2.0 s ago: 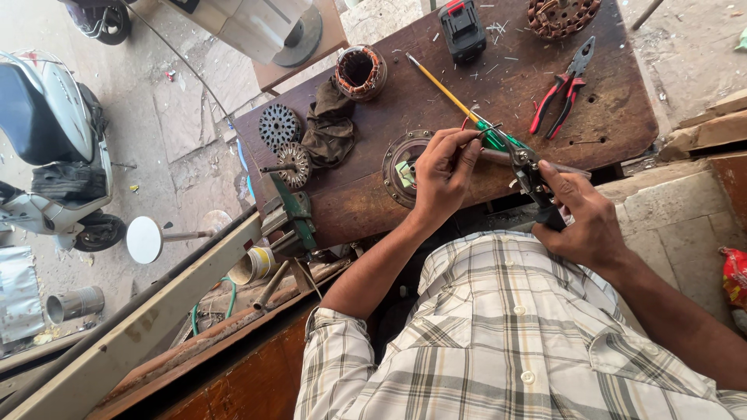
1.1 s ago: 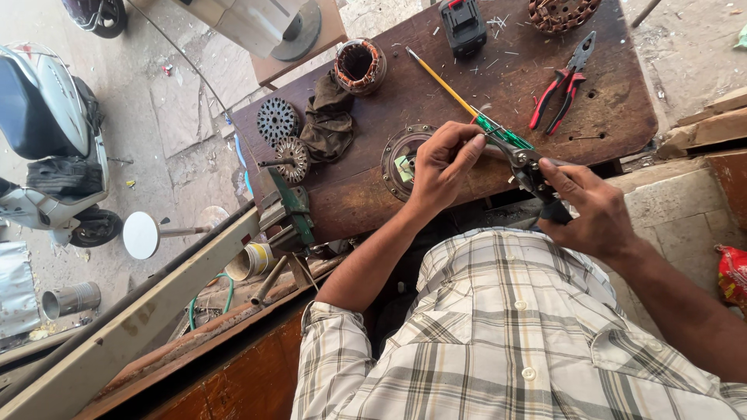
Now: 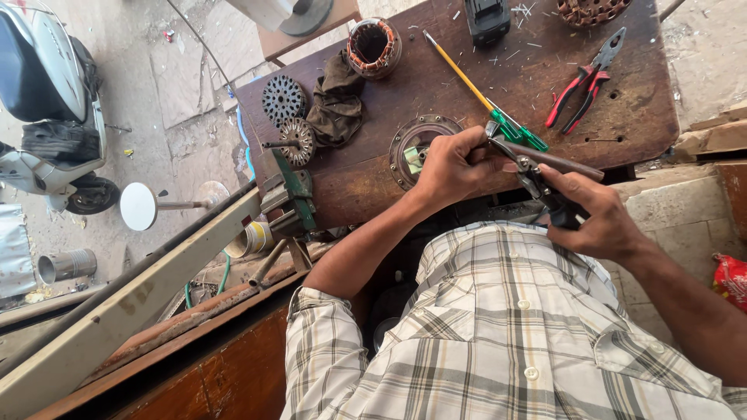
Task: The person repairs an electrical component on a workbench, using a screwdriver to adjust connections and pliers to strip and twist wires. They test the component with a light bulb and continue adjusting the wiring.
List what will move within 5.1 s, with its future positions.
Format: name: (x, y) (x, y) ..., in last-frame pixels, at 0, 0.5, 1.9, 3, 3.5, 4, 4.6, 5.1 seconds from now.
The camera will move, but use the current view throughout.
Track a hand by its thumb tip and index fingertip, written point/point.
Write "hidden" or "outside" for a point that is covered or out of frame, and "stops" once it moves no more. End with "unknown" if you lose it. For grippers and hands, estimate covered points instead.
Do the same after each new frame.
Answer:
black-handled metal snips: (537, 182) (544, 162) (572, 105) stops
left hand: (508, 167)/(496, 155) (517, 140)/(479, 157) (478, 154)/(486, 138) (486, 160)/(493, 145) (486, 162)/(492, 147) (487, 163)/(494, 148) (485, 164)/(493, 149) (481, 161)/(488, 147)
right hand: (548, 230)/(543, 167) (547, 214)/(555, 147) (500, 157)/(507, 142) (501, 163)/(511, 154) (501, 166)/(510, 156) (505, 168)/(518, 148) stops

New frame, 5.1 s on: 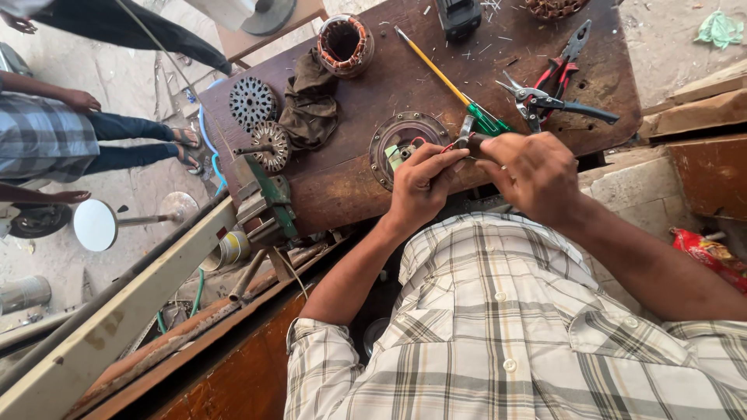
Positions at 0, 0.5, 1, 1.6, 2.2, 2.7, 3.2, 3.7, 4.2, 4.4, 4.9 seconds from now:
red and black lead wires: (455, 145) (459, 146) (458, 146) (459, 142) (463, 147) (463, 148) (462, 150) (463, 151) (469, 152) (465, 157) (459, 152)
left hand: (458, 165)/(465, 150) (462, 169)/(470, 154) (464, 166)/(470, 152) (463, 158)/(464, 144) (471, 164)/(472, 149) (471, 166)/(473, 150) (473, 167)/(473, 151) (473, 167)/(476, 152) (478, 184)/(462, 182) (473, 175)/(460, 166) (462, 160)/(461, 154)
right hand: (483, 170)/(492, 147) (486, 174)/(493, 155) (494, 150)/(492, 166) (497, 159)/(504, 144) (482, 157)/(489, 141) (486, 159)/(493, 145) (487, 161)/(492, 147) (492, 160)/(495, 153) (494, 158)/(484, 129) (481, 157)/(479, 147) (487, 168)/(495, 138)

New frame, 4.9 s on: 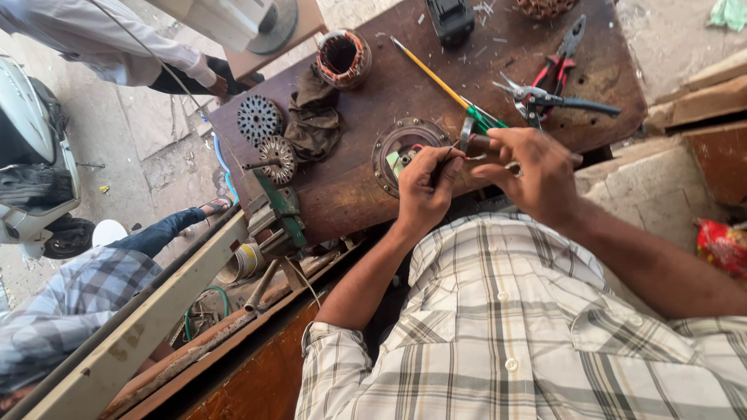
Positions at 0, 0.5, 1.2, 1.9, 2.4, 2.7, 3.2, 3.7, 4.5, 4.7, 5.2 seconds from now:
red and black lead wires: (455, 155) (455, 158) (452, 162) (459, 165) (450, 168) (457, 165) (456, 156) (460, 154) (461, 132) stops
left hand: (459, 163)/(457, 157) (461, 164)/(461, 158) (460, 169)/(461, 164) (462, 175)/(467, 173) (456, 177)/(461, 173) (458, 169)/(460, 167) (452, 160)/(456, 160) (459, 166)/(466, 159) (466, 159)/(471, 153) stops
right hand: (482, 169)/(489, 140) (488, 155)/(492, 166) (479, 178)/(485, 158) (477, 186)/(483, 164) (480, 181)/(477, 167) (472, 178)/(477, 175) (475, 171)/(483, 155) (477, 179)/(482, 151) (479, 140)/(484, 132) (488, 118)/(495, 138) (490, 135)/(497, 134)

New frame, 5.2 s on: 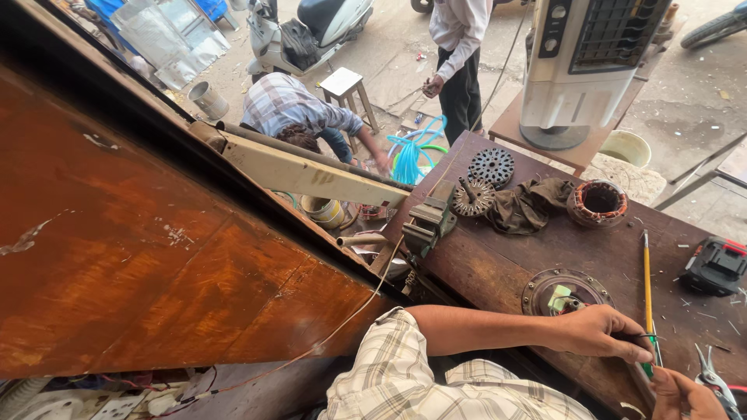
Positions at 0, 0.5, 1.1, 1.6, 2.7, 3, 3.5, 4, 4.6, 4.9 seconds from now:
long yellow screwdriver with green handle: (649, 303) (649, 303) (649, 303) (649, 303) (649, 303) (649, 303) (649, 303) (649, 303) (680, 322) (658, 316)
red and black lead wires: (645, 343) (663, 352) (662, 344) (658, 343) (652, 349) (661, 364) (669, 366) (671, 347) (665, 414) (646, 416)
left hand: (641, 358)/(645, 359) (657, 351)/(659, 352) (652, 349)/(656, 346) (648, 348)/(654, 346) (642, 353)/(646, 356) (651, 363)/(657, 364) (660, 356)/(660, 359) (708, 368)/(716, 371) (701, 280)/(679, 274) (671, 285)/(655, 287)
right hand: (658, 367)/(659, 373) (687, 384)/(713, 378) (673, 360)/(693, 353) (670, 360)/(691, 355) (674, 368)/(679, 356) (680, 381)/(681, 370) (669, 385)/(700, 384) (664, 374)/(666, 358) outside outside

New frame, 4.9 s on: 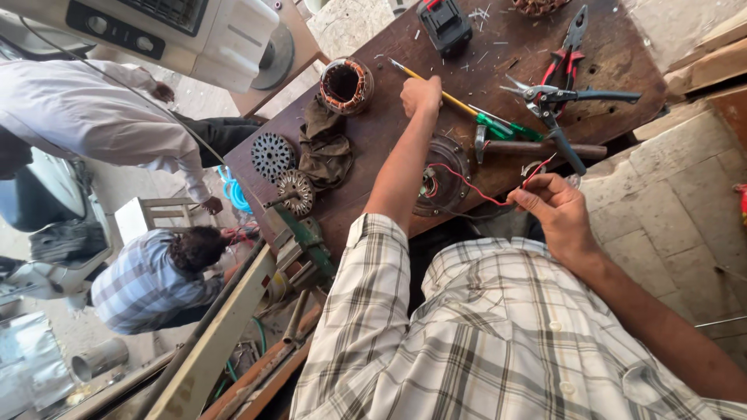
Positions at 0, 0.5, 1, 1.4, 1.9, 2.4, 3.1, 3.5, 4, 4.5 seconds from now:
long yellow screwdriver with green handle: (455, 102) (347, 75) (376, 218) (411, 235) (407, 229) (400, 219) (399, 219) (399, 204) (401, 199) (405, 242)
round brown fan motor with capacitor: (439, 175) (439, 175) (439, 175) (439, 175) (439, 175) (439, 175) (439, 175) (428, 164) (425, 167) (416, 173)
red and black lead wires: (502, 201) (498, 191) (467, 108) (470, 112) (485, 104) (507, 98) (519, 110) (507, 129) (503, 154) (485, 181)
left hand: (432, 79)/(430, 90) (335, 50)/(337, 35) (375, 212)/(382, 215) (411, 232)/(418, 235) (407, 223)/(412, 226) (402, 214)/(407, 215) (402, 215)/(406, 216) (427, 192)/(393, 181) (422, 183)/(392, 168) (404, 230)/(418, 244)
right hand: (521, 195)/(525, 186) (520, 171)/(522, 162) (491, 72)/(499, 55) (486, 84)/(489, 67) (516, 68)/(524, 57) (568, 46)/(575, 42) (557, 52)/(561, 51) (547, 77)/(541, 73) (521, 108)/(519, 97) (500, 142)/(496, 131)

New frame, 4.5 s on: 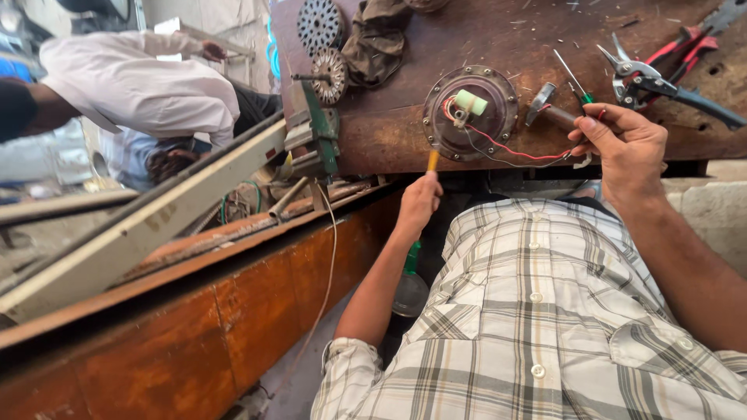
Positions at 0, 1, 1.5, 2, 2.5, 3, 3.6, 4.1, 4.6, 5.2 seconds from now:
long yellow screwdriver with green handle: (426, 187) (456, 185) (455, 177) (456, 177) (456, 177) (461, 177) (467, 166) (408, 220) (439, 276) (457, 400)
round brown fan motor with capacitor: (469, 113) (469, 113) (469, 113) (469, 113) (469, 113) (469, 113) (483, 114) (417, 150) (432, 230) (429, 367)
red and black lead wires: (543, 157) (539, 159) (494, 140) (486, 143) (480, 145) (495, 139) (520, 151) (486, 178) (509, 272) (405, 390)
left hand: (431, 175)/(439, 194) (460, 149)/(470, 169) (477, 157)/(477, 151) (472, 151)/(477, 145) (475, 152)/(478, 144) (474, 153)/(467, 148) (472, 143)/(475, 170) (404, 200)/(417, 217) (435, 262)/(448, 262) (452, 402)/(480, 401)
right hand: (584, 120)/(585, 106) (571, 128)/(579, 122) (509, 147)/(504, 138) (497, 147)/(496, 143) (483, 146)/(485, 140) (502, 138)/(501, 133) (542, 128)/(544, 119) (519, 155)/(508, 142) (489, 225)/(477, 215) (349, 389)/(340, 387)

